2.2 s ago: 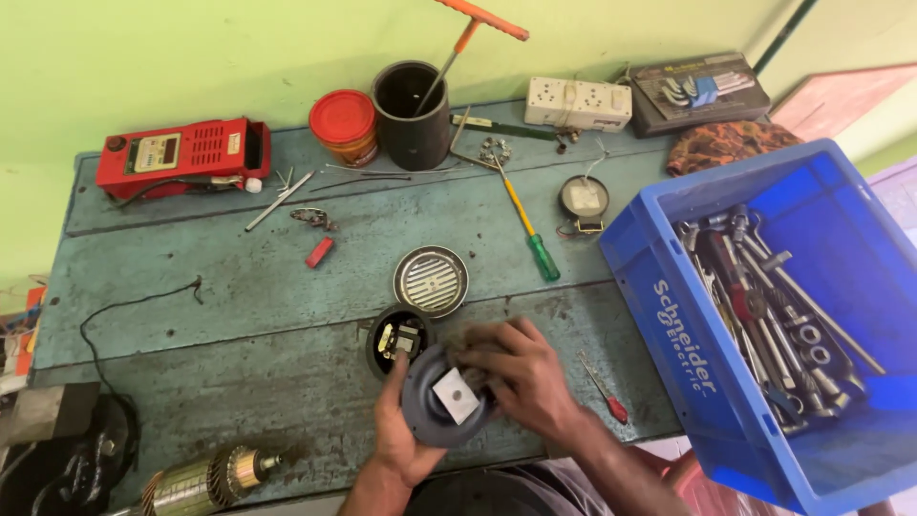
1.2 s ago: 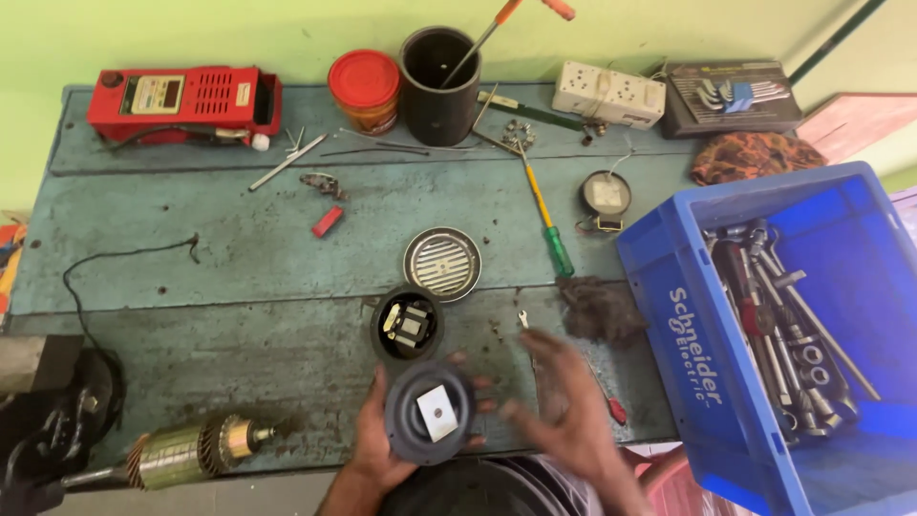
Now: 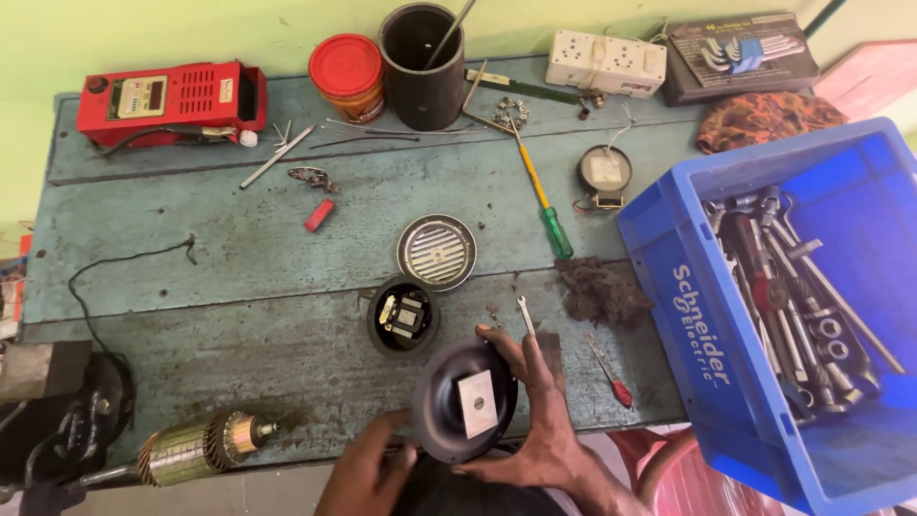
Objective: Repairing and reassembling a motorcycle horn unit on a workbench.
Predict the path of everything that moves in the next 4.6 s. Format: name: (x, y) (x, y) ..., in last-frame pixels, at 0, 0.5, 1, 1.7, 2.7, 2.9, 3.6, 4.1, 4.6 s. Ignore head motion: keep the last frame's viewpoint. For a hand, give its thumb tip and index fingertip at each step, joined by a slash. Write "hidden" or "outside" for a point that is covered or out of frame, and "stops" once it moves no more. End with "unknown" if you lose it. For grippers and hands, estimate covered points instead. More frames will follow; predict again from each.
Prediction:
dark round horn diaphragm with metal plate: (466, 401) (483, 419) (464, 389) (506, 357) (531, 373) (502, 384) (487, 384) stops
black horn housing with coil: (404, 317) (404, 317) (404, 317) (404, 317) (437, 369) (444, 375) (401, 364) (433, 375) (374, 356)
left hand: (414, 456)/(415, 416) (441, 427)/(436, 362) (439, 391)/(443, 389) (371, 322)/(367, 311) (399, 368)/(394, 377) (409, 376)/(403, 384) (368, 389)/(373, 341) (407, 390)/(413, 327) (325, 354)/(384, 313)
right hand: (459, 469)/(533, 335) (509, 488)/(497, 327) (449, 425)/(473, 351) (512, 372)/(502, 335) (553, 392)/(530, 338) (512, 413)/(519, 340) (486, 409)/(499, 345) (434, 421)/(440, 311) (551, 234)/(555, 197)

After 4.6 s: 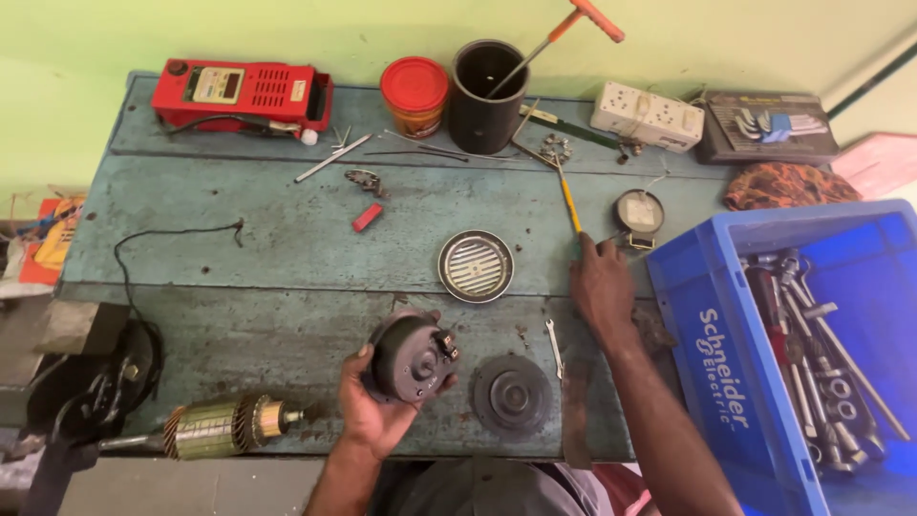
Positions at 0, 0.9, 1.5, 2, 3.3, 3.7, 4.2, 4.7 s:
black horn housing with coil: (410, 357) (381, 333) (389, 337) (404, 343) (418, 348) (417, 348) (425, 348) (430, 340)
yellow screwdriver with green handle: (575, 218) (511, 446) (510, 446) (508, 455) (519, 460) (517, 457) (521, 456) (522, 449)
left hand: (364, 349)/(419, 319) (344, 340)/(388, 289) (354, 344)/(395, 295) (382, 354)/(408, 300) (393, 348)/(423, 315) (394, 349)/(421, 314) (401, 344)/(430, 314) (404, 338)/(437, 310)
right hand: (576, 269)/(584, 234) (579, 489)/(585, 472) (558, 490)/(557, 473) (555, 495)/(561, 480) (562, 512)/(572, 486) (556, 507)/(567, 477) (561, 507)/(569, 476) (578, 493)/(578, 457)

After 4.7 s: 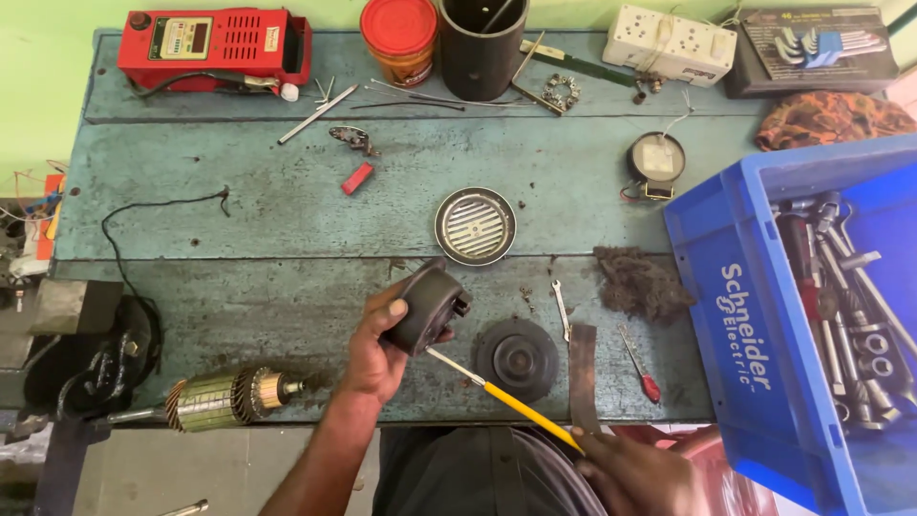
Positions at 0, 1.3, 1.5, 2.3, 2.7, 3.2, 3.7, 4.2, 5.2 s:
black horn housing with coil: (426, 307) (430, 311) (421, 306) (447, 346) (453, 345) (399, 311) (409, 318) (414, 320) (421, 319)
yellow screwdriver with green handle: (527, 413) (536, 411) (575, 380) (588, 348) (586, 348) (527, 410) (527, 413) (526, 412) (533, 427)
left hand: (396, 307)/(433, 273) (402, 302)/(439, 276) (433, 332)/(421, 269) (494, 396)/(406, 311) (496, 396)/(426, 324) (355, 303)/(402, 275) (360, 305)/(409, 287) (373, 306)/(416, 293) (389, 305)/(423, 298)
right hand: (587, 453)/(587, 418) (597, 463)/(594, 438) (626, 444)/(627, 417) (611, 399)/(600, 374) (609, 399)/(597, 374) (589, 456)/(591, 425) (592, 458)/(591, 435) (596, 459)/(592, 442) (590, 478)/(583, 439)

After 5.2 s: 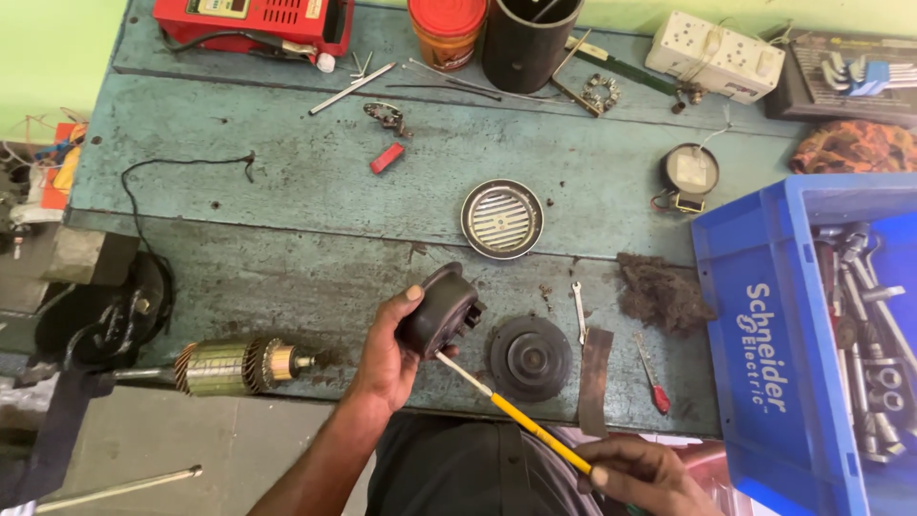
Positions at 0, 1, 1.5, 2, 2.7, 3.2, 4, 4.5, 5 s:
black horn housing with coil: (438, 311) (445, 312) (442, 307) (446, 308) (448, 306) (447, 307) (467, 350) (451, 368) (409, 358)
yellow screwdriver with green handle: (536, 430) (540, 428) (537, 418) (541, 421) (542, 415) (538, 414) (654, 301) (618, 243) (590, 256)
left hand: (409, 294)/(441, 290) (420, 290)/(453, 286) (414, 286)/(449, 278) (418, 287)/(452, 280) (421, 286)/(449, 281) (420, 288)/(447, 284) (502, 400)/(415, 309) (490, 418)/(416, 361) (448, 420)/(369, 310)
right hand: (589, 487)/(585, 447) (596, 472)/(581, 453) (589, 479)/(586, 438) (594, 478)/(595, 441) (606, 480)/(603, 457) (594, 472)/(587, 442) (662, 359)/(675, 328) (629, 287)/(624, 263) (620, 298)/(633, 276)

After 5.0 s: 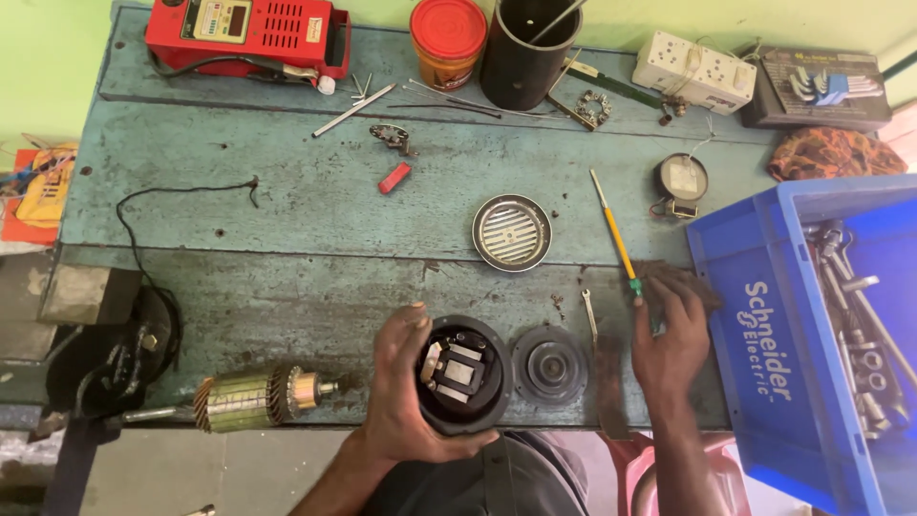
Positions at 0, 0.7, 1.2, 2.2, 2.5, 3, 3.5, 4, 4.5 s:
black horn housing with coil: (460, 374) (420, 349) (456, 369) (481, 377) (470, 363) (445, 356) (448, 349) (495, 397) (493, 401)
small silver wrench: (590, 318) (590, 312) (573, 329) (534, 366) (524, 356) (495, 366) (492, 363) (537, 359) (532, 352)
left hand: (496, 432)/(427, 330) (357, 340)/(427, 316) (396, 366)/(456, 337) (427, 387)/(465, 345) (419, 370)/(462, 333) (405, 364)/(436, 330) (416, 365)/(444, 331) (512, 453)/(467, 337) (504, 469)/(479, 414)
right hand: (638, 302)/(649, 281) (597, 323)/(607, 319) (610, 330)/(617, 319) (549, 362)/(539, 351) (538, 361)/(528, 354) (498, 372)/(489, 379) (497, 368)/(488, 375) (536, 368)/(519, 367) (533, 359)/(513, 360)

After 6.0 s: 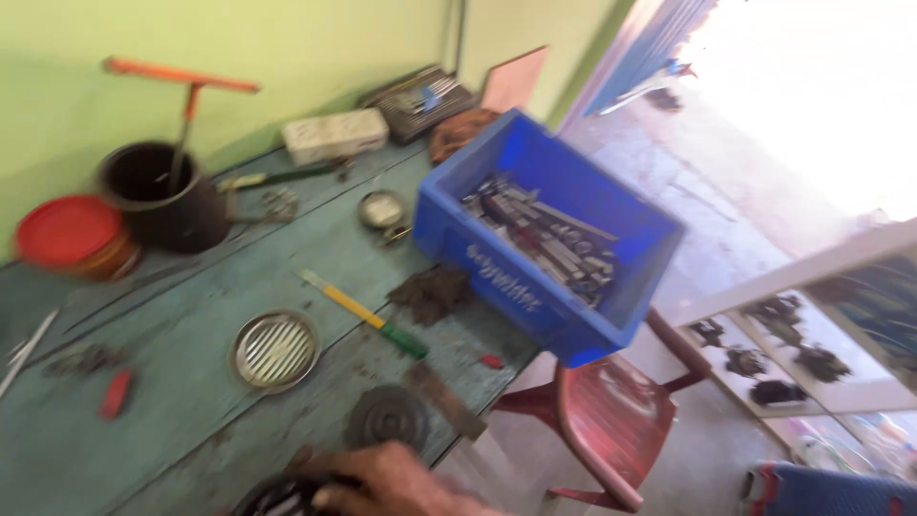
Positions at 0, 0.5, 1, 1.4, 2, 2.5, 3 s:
dark round horn diaphragm with metal plate: (388, 423) (382, 439) (427, 407) (423, 412) (373, 465) outside outside
right hand: (330, 490)/(322, 466) (394, 455)/(397, 400) (459, 386)/(421, 384) (458, 384)/(421, 386) (410, 447)/(371, 427) outside/(293, 510) outside/(292, 505)

